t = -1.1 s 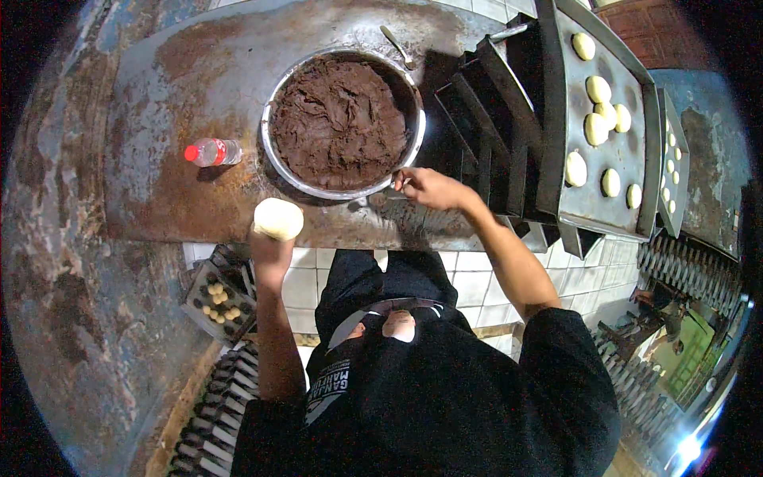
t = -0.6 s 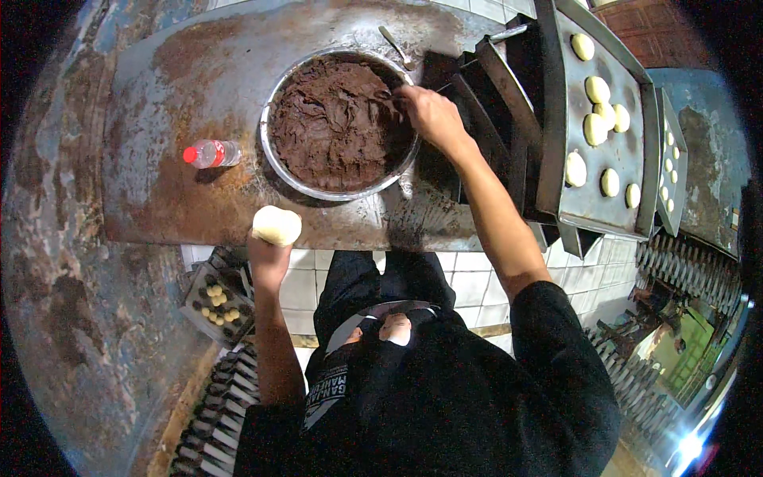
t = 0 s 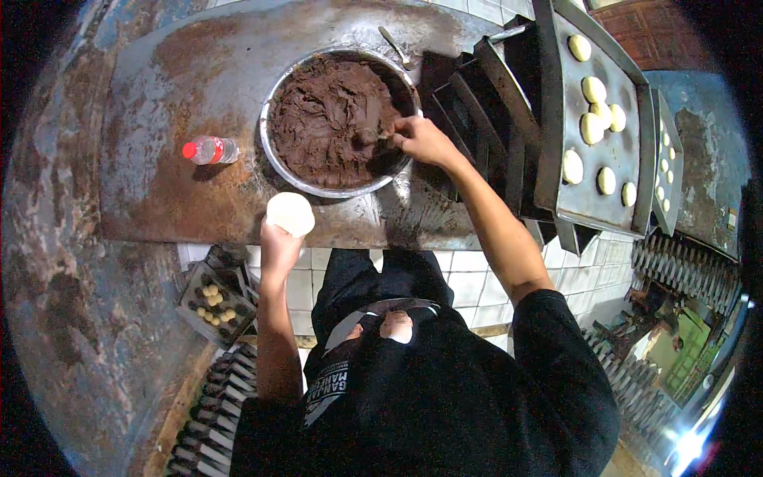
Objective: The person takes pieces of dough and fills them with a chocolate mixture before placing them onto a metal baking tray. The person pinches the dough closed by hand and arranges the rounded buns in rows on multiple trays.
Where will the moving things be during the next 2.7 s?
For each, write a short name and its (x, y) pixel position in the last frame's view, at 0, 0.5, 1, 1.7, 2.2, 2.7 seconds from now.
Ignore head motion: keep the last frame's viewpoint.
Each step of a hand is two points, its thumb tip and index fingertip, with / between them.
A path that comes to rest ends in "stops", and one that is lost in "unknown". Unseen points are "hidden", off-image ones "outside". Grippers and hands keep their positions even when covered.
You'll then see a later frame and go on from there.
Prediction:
round piece of pale dough: (290, 213) (321, 186) (346, 200) (361, 196) (374, 212) (408, 198)
metal spoon coated with chocolate: (379, 137) (349, 186) hidden hidden hidden hidden
left hand: (306, 220)/(299, 208) (341, 189)/(330, 177) (364, 216)/(356, 197) (376, 205)/(378, 194) (378, 212)/(380, 192) (404, 204)/(394, 169)
right hand: (396, 140)/(392, 131) (387, 214)/(368, 190) (391, 235)/(397, 181) (389, 240)/(393, 170) (402, 223)/(392, 187) (427, 210)/(421, 180)

